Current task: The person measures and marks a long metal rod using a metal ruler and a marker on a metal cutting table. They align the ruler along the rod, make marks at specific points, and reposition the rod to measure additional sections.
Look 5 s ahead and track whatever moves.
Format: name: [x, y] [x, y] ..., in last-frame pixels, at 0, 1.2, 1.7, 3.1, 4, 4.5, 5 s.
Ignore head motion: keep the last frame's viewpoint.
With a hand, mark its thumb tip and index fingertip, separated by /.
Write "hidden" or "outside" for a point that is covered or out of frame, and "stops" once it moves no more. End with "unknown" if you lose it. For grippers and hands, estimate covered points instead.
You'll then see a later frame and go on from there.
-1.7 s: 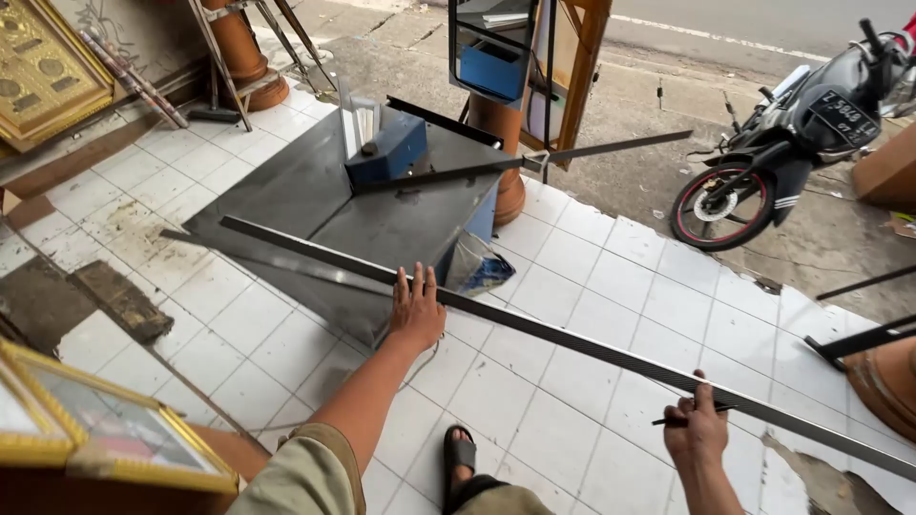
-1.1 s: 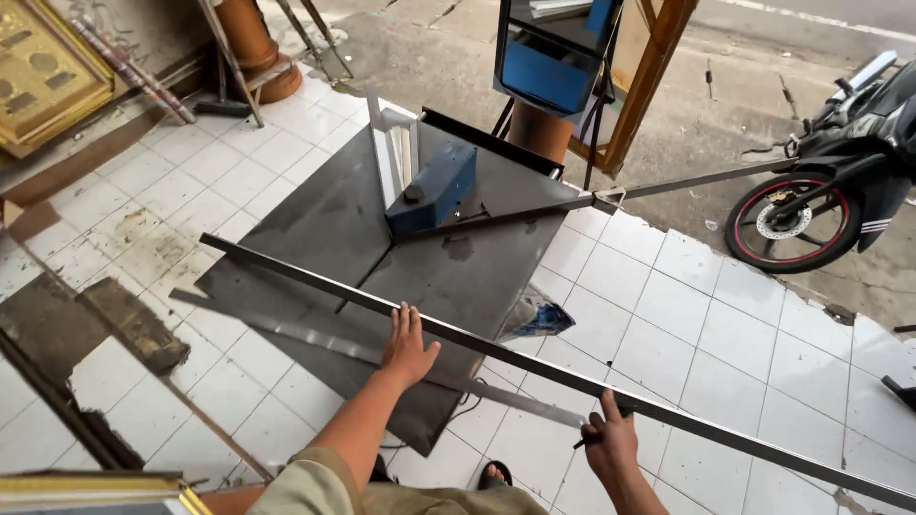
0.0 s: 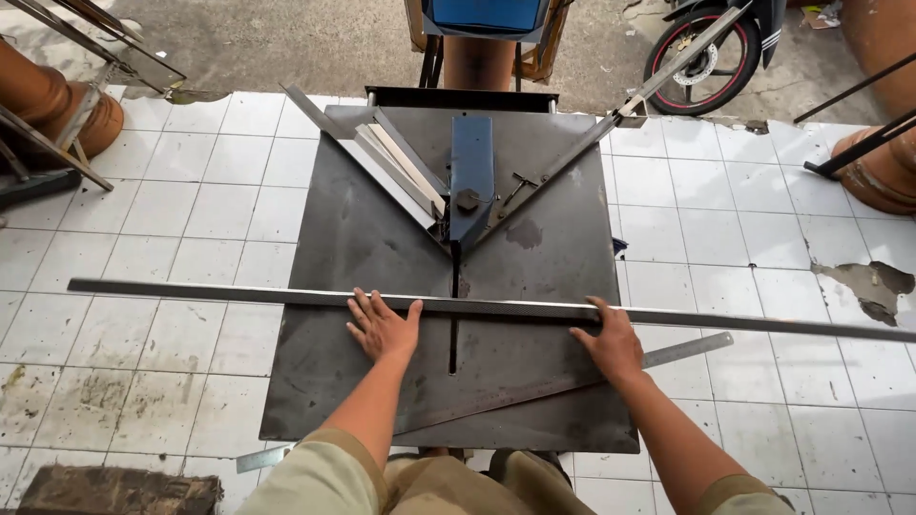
long black rod with silver edge: [501, 309] [462, 339] stops
long steel ruler: [494, 402] [482, 323] [465, 325] [413, 324] [364, 323] [347, 322] [339, 322]
black marker: hidden [519, 321] [492, 324] [522, 329] [478, 328] [486, 326] [518, 328]
left hand: [418, 302]/[373, 295] [449, 317]/[408, 320] [396, 339]/[403, 326] [384, 329]/[390, 327] [384, 330]/[389, 326] [385, 331]/[395, 315] [381, 329]/[392, 318]
right hand: [574, 332]/[589, 298] [517, 332]/[515, 318] [490, 335]/[489, 320] [515, 339]/[508, 317] [472, 336]/[467, 320] [484, 337]/[479, 318] [517, 340]/[513, 316]

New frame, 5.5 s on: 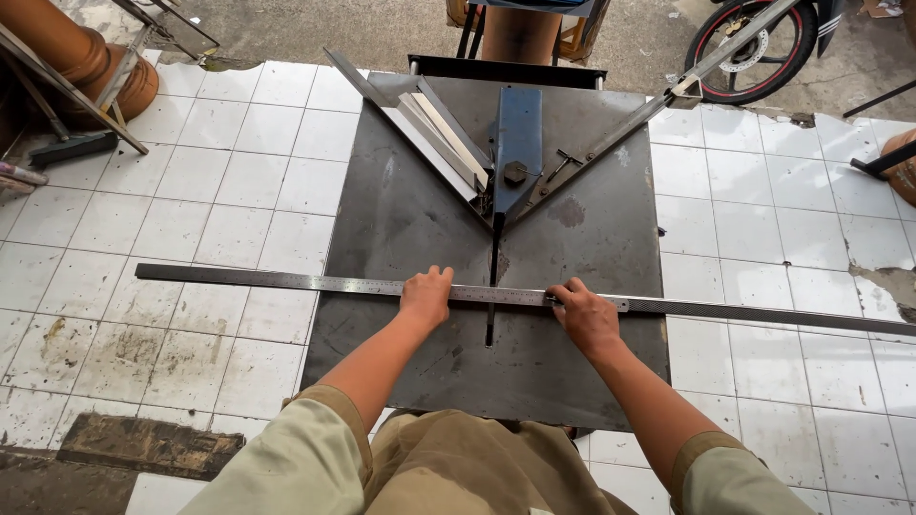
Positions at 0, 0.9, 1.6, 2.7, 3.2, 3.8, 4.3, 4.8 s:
long black rod with silver edge: [527, 300] [527, 300] [527, 300] [527, 300] [537, 312] [530, 309] [520, 278] [513, 232]
long steel ruler: [382, 288] [380, 289] [376, 299] [384, 303] [387, 324] [399, 347] [400, 335] [400, 335]
black marker: [554, 299] [552, 299] [552, 300] [569, 276] [572, 278] [569, 293] [557, 282] [566, 253]
left hand: [437, 304]/[442, 288] [504, 296]/[502, 291] [523, 315]/[496, 303] [488, 311]/[492, 310] [496, 333]/[501, 333] [477, 324]/[477, 308] [465, 290]/[462, 280] [455, 251]/[453, 241]
right hand: [558, 309]/[552, 292] [557, 311]/[555, 295] [566, 316]/[557, 297] [550, 295]/[554, 292] [554, 300]/[559, 295] [552, 301]/[561, 302] [543, 283]/[549, 284] [558, 259]/[555, 242]

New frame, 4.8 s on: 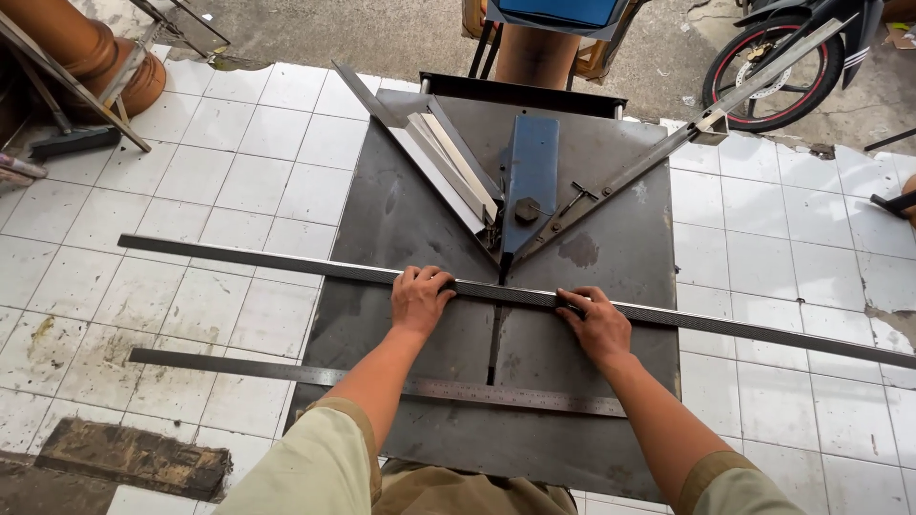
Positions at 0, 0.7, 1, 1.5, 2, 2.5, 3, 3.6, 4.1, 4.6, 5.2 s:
long black rod with silver edge: [512, 296] [509, 282] [512, 272] [515, 271] [727, 323] [730, 324] [708, 333] [687, 329] [648, 345] [640, 358] [630, 356]
short black rod piece: hidden hidden hidden hidden [394, 317] [501, 349] [499, 353] [499, 353] [499, 353] [496, 356] [489, 352]
black marker: [570, 305] [569, 291] [567, 278] [568, 278] [565, 297] [562, 301] [520, 327] [616, 324] [591, 334] [561, 343] [623, 376]
left hand: [450, 292]/[449, 282] [446, 278]/[443, 266] [448, 269]/[443, 260] [449, 268]/[445, 259] [514, 367]/[524, 365] [487, 356]/[496, 341] [468, 322]/[471, 317] [415, 314]/[419, 300] [482, 342]/[489, 310] [482, 354]/[486, 323] [477, 349]/[488, 320]
right hand: [560, 310]/[558, 291] [560, 296]/[556, 277] [560, 286]/[556, 269] [560, 284]/[558, 268] [561, 306]/[558, 292] [557, 309]/[553, 294] [513, 333]/[505, 319] [608, 329]/[602, 310] [581, 342]/[576, 322] [554, 350]/[549, 330] [620, 374]/[623, 347]

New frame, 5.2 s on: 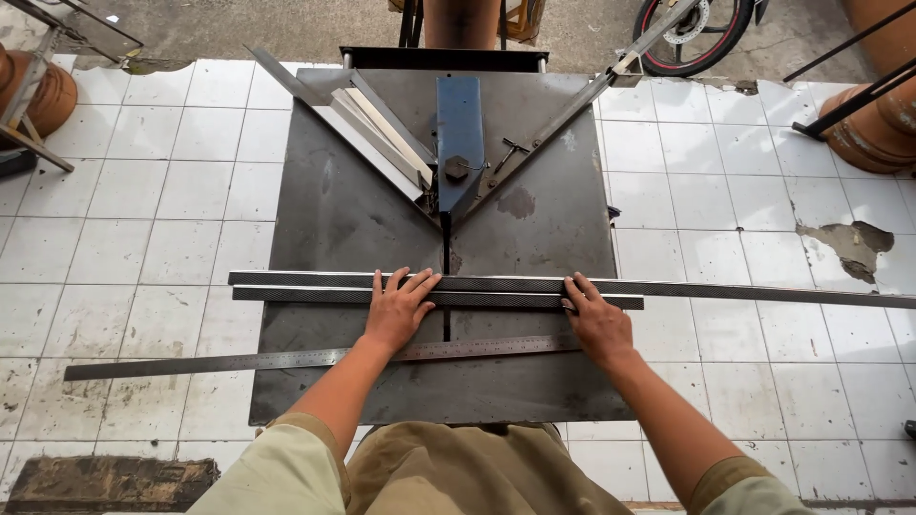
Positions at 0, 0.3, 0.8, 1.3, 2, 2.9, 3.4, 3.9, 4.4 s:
long black rod with silver edge: [572, 286] [562, 286] [559, 286] [555, 286] [552, 289] [562, 289] [570, 289] [584, 288] [578, 290]
long steel ruler: [329, 358] [329, 358] [329, 358] [331, 359] [456, 327] [494, 317] stops
black marker: [570, 306] [571, 305] [569, 302] [515, 352] [616, 334] [661, 323] [659, 350] [651, 355] [650, 354]
right hand: [566, 305]/[566, 280] [566, 308]/[566, 280] [563, 307]/[565, 281] [508, 366]/[503, 339] [601, 342]/[602, 319] [647, 334]/[656, 309] [636, 331]/[638, 337] [635, 340]/[633, 335] [634, 328]/[633, 335]

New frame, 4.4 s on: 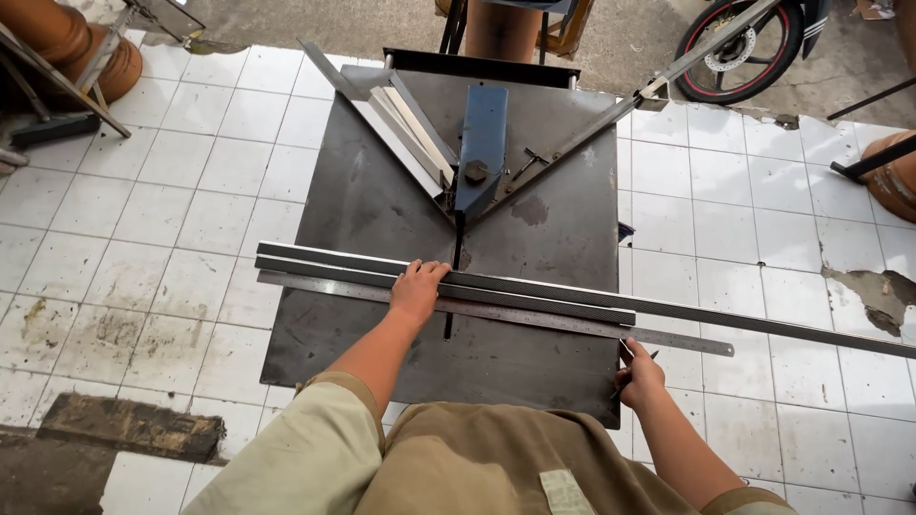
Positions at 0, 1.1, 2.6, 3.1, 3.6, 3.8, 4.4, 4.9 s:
long black rod with silver edge: [580, 296] [586, 296] [583, 297] [581, 296] [568, 294] [541, 285] [498, 273] [478, 266]
short black rod piece: [444, 290] [446, 289] [445, 289] [442, 290] [426, 284] [394, 272] [325, 244] [294, 232]
long steel ruler: [494, 312] [495, 312] [481, 334] [476, 353] stops
black marker: [641, 366] [623, 387] [638, 405] [622, 396] [556, 292] [524, 292] [513, 286] [486, 278]
left hand: [433, 294]/[446, 268] [435, 294]/[447, 267] [431, 291]/[447, 267] [429, 293]/[445, 268] [424, 293]/[439, 270] [390, 282]/[406, 257] [429, 282]/[439, 260] [414, 280]/[422, 253]
right hand: [628, 339]/[628, 346] [636, 339]/[632, 341] [613, 371]/[610, 379] [599, 397]/[617, 429] [553, 316]/[549, 285] [522, 304]/[515, 276] [505, 299]/[507, 266] [476, 286]/[478, 262]

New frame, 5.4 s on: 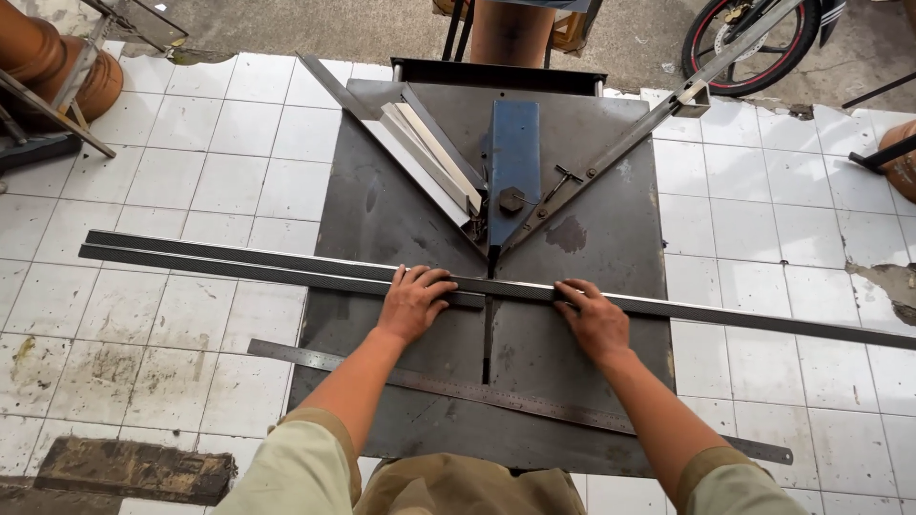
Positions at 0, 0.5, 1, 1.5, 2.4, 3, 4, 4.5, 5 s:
long black rod with silver edge: [501, 289] [501, 276] [696, 272] [701, 299] [753, 314] [787, 290] [719, 284] stops
short black rod piece: [279, 276] [290, 267] [282, 248] [287, 289] [439, 351] hidden hidden hidden [475, 330]
short black rod piece: hidden hidden [289, 233] [292, 269] [404, 309] stops
black marker: [565, 299] [574, 282] [566, 259] [573, 291] [788, 389] outside [743, 456] [875, 400] [617, 373]
left hand: [446, 305]/[452, 288] [453, 292]/[460, 278] [449, 271]/[453, 258] [453, 307]/[458, 292] [753, 352]/[752, 393] [874, 415]/[832, 395] [762, 395]/[753, 401] outside [587, 345]/[582, 357]
right hand: [557, 306]/[555, 284] [568, 287]/[565, 270] [561, 266]/[561, 251] [573, 300]/[572, 284] [802, 373]/[777, 364] [910, 406]/[887, 401] [749, 435]/[747, 437] [890, 390]/[876, 379] [627, 378]/[609, 372]

